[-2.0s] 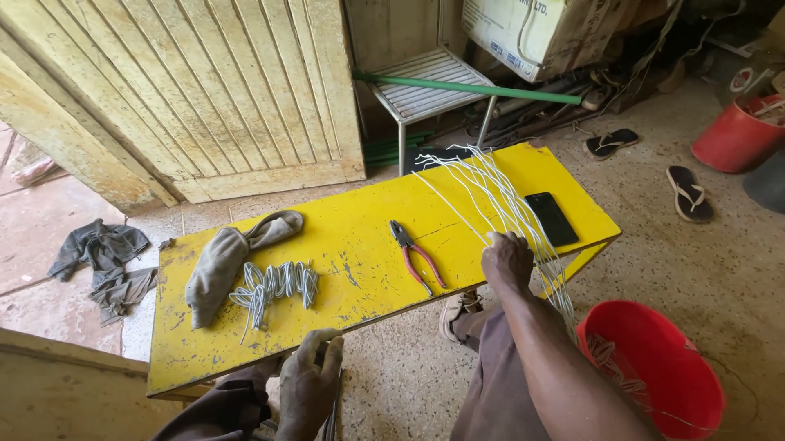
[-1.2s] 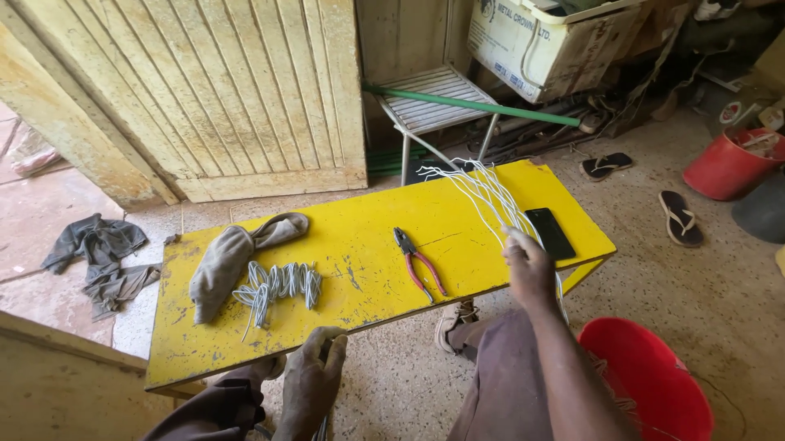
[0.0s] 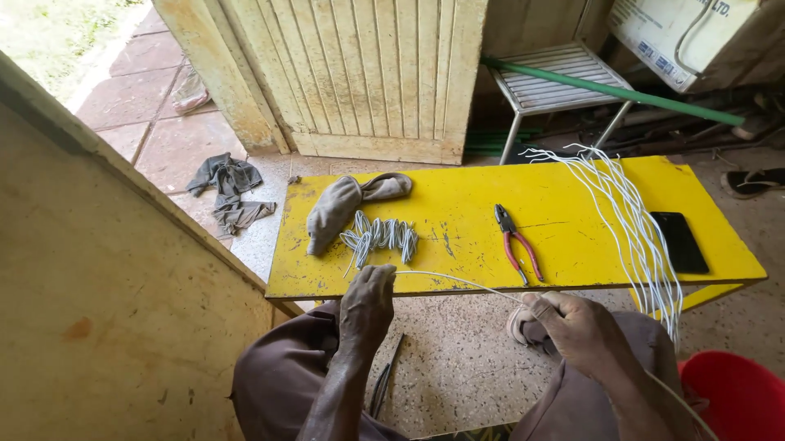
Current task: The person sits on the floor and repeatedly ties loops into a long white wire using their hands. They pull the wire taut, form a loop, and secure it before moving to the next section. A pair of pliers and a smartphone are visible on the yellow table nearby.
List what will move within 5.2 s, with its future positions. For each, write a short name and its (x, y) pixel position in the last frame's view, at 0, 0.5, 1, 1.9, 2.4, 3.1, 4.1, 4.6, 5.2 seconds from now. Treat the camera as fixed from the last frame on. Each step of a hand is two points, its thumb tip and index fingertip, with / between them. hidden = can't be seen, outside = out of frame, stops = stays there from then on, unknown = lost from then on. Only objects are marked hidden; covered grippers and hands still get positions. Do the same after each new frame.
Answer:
long white wire: (493, 292) (452, 309) (433, 329) (422, 346) (423, 340) (452, 306) (448, 311) (443, 317) (447, 307)
left hand: (389, 276)/(392, 270) (377, 271)/(389, 275) (374, 276)/(386, 266) (334, 272)/(368, 297) (338, 270)/(374, 288) (387, 297)/(405, 275) (396, 284)/(405, 290) (406, 285)/(419, 286) (414, 305)/(415, 271)
right hand: (529, 297)/(526, 304) (494, 326)/(491, 326) (471, 349)/(478, 367) (447, 359)/(481, 384) (454, 355)/(486, 381) (499, 328)/(523, 355) (476, 324)/(484, 337) (466, 337)/(485, 356) (486, 326)/(497, 342)

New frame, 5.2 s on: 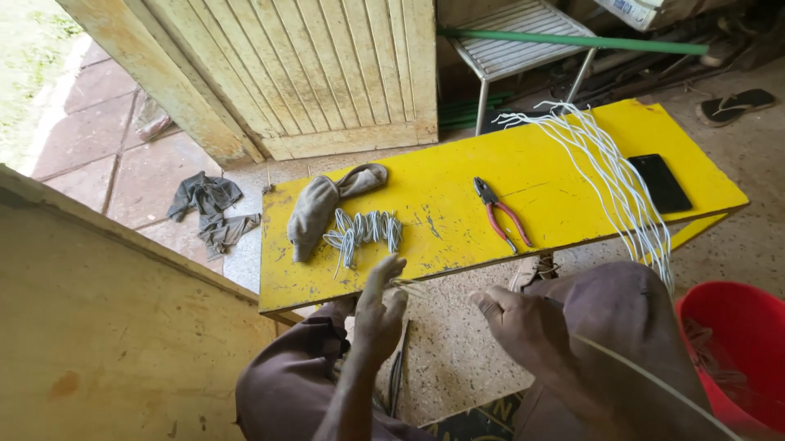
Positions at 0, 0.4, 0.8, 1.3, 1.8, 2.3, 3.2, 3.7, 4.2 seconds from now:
long white wire: (435, 290) (461, 299) (461, 313) (464, 285) (412, 291) (415, 295) (409, 248) (339, 276) (345, 273)
left hand: (401, 294)/(398, 259) (441, 311)/(440, 285) (447, 322)/(443, 337) (431, 302)/(422, 323) (354, 278)/(375, 269) (375, 277)/(378, 260) (361, 274)/(382, 264) (262, 275)/(285, 256) (272, 261)/(295, 253)
right hand: (477, 301)/(491, 315) (482, 299)/(513, 323) (482, 311)/(502, 326) (501, 275)/(514, 276) (432, 308)/(449, 321) (458, 312)/(467, 334) (457, 241)/(463, 240) (419, 291)/(413, 302) (438, 295)/(440, 322)

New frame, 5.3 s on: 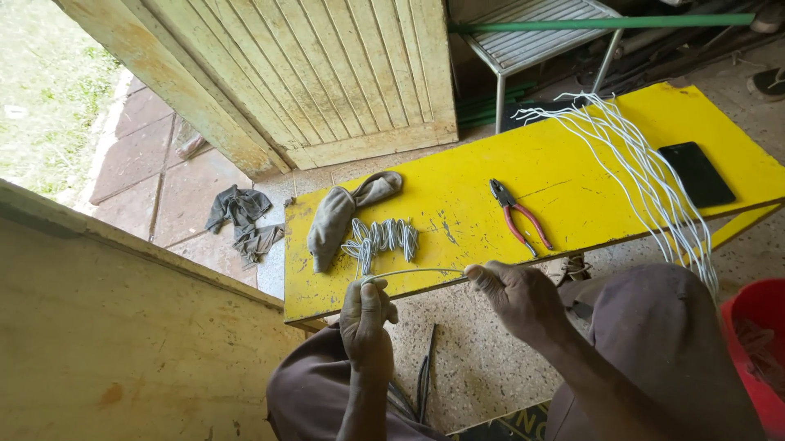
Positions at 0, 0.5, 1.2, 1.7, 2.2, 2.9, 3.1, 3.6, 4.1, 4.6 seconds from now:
long white wire: (402, 272) (393, 294) (370, 310) (431, 301) (416, 290) (354, 311) (382, 300) (432, 317) (395, 300) (395, 316)
left hand: (368, 288)/(387, 288) (350, 282)/(380, 284) (315, 291)/(336, 298) (423, 310)/(420, 322) (393, 294)/(412, 283) (325, 290)/(341, 291) (357, 296)/(371, 283) (441, 322)/(431, 333) (373, 284)/(391, 294) (362, 285)/(415, 305)
right hand: (475, 280)/(489, 299) (441, 308)/(479, 342) (445, 327)/(441, 330) (472, 289)/(484, 287) (461, 288)/(471, 311) (423, 341)/(442, 390) (461, 297)/(470, 322) (467, 300)/(483, 301) (447, 311)/(435, 333) (444, 310)/(476, 345)

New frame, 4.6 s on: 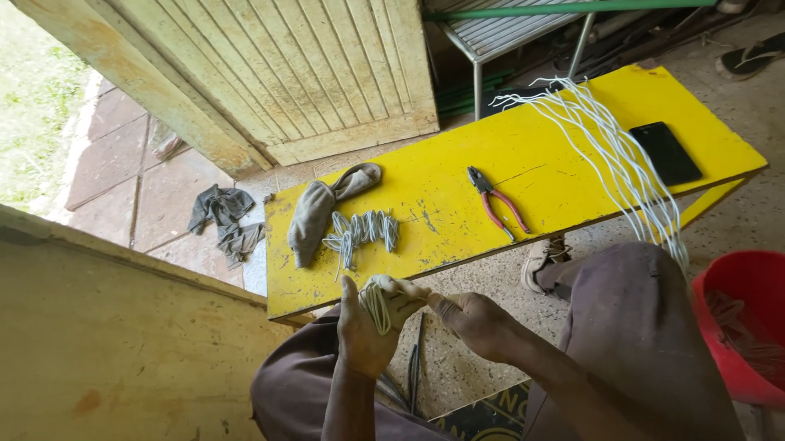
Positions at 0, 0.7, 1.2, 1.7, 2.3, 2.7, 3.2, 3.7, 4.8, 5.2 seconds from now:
long white wire: (377, 306) (381, 299) (414, 309) (392, 313) (389, 315) (386, 330) (382, 325) (368, 328) (393, 334) (407, 325)
left hand: (343, 277)/(395, 294) (345, 281)/(367, 277) (427, 311)/(417, 328) (377, 296)/(393, 296) (343, 288)/(400, 287) (327, 295)/(369, 314) (341, 286)/(373, 307) (352, 282)/(361, 311) (374, 296)/(388, 326) (387, 311)/(405, 331)
right hand: (426, 297)/(458, 330) (439, 293)/(450, 317) (447, 282)/(488, 291) (426, 298)/(422, 308) (430, 296)/(445, 302) (401, 349)/(423, 364) (403, 353)/(418, 366) (393, 370)/(380, 346) (394, 345)/(406, 346) (410, 335)/(423, 340)

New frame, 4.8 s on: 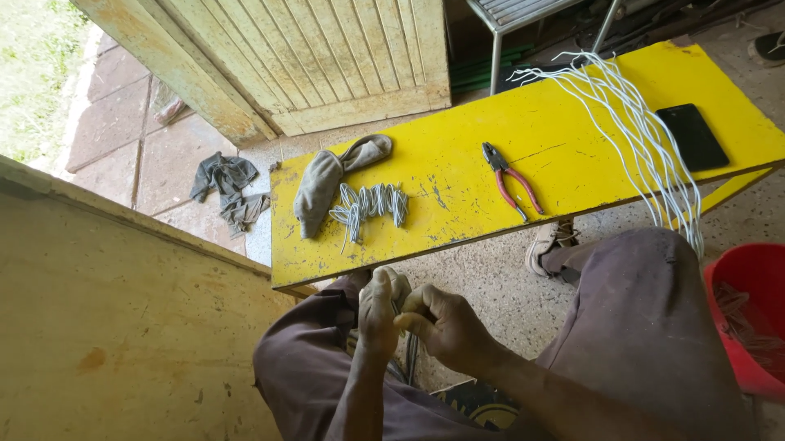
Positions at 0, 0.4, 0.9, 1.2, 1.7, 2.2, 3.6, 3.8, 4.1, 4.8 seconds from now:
long white wire: (396, 309) (411, 301) (378, 281) (334, 231) (343, 228) stops
long white wire: (621, 159) (621, 159) (621, 159) (621, 159) (621, 159) (614, 151) (544, 159) (541, 183) (493, 247) (463, 245)
left hand: (379, 270)/(391, 301) (392, 285)/(409, 306) (381, 251)/(384, 269) (342, 226)/(321, 217) (365, 232)/(356, 220) (414, 260)/(411, 250) (355, 237)/(339, 214) (356, 243)/(361, 240) (387, 252)/(395, 259) (394, 254)/(399, 253)
right hand: (397, 320)/(409, 321) (414, 311)/(426, 317) (434, 267)/(447, 286) (434, 276)/(448, 292) (536, 177)/(542, 187) (609, 170)/(618, 158) unknown

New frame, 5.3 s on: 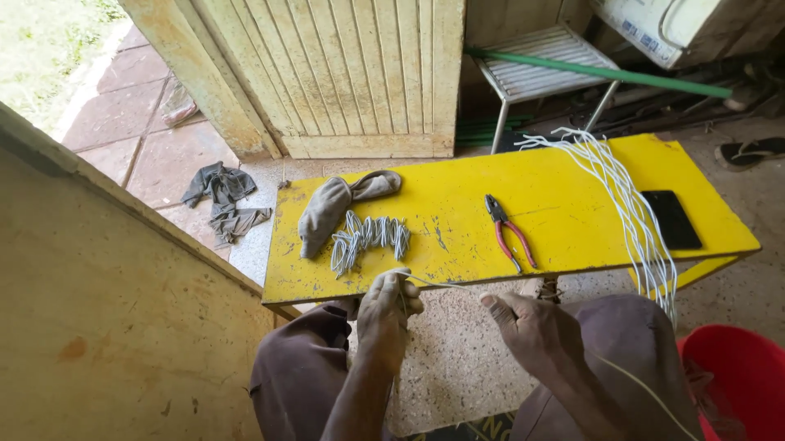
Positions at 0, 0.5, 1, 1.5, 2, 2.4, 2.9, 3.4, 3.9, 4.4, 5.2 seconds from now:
long white wire: (454, 287) (441, 311) (425, 322) (443, 304) (454, 316) (456, 300) (440, 302) (434, 303) (444, 312) (417, 334) (467, 337)
left hand: (387, 275)/(408, 272) (362, 273)/(403, 292) (348, 277)/(390, 301) (394, 291)/(402, 299) (429, 330)/(434, 321) (425, 308)/(430, 305) (404, 295)/(430, 282) (405, 290)/(444, 293) (410, 293)/(448, 292) (372, 279)/(414, 301) (467, 340)/(447, 356)
right hand: (486, 299)/(500, 303) (471, 317)/(478, 312) (453, 333)/(460, 356) (468, 323)/(483, 330) (470, 324)/(490, 333) (474, 309)/(490, 329) (461, 316)/(455, 311) (448, 326)/(449, 312) (446, 345)/(446, 332) (431, 364)/(442, 358) (483, 334)/(498, 352)

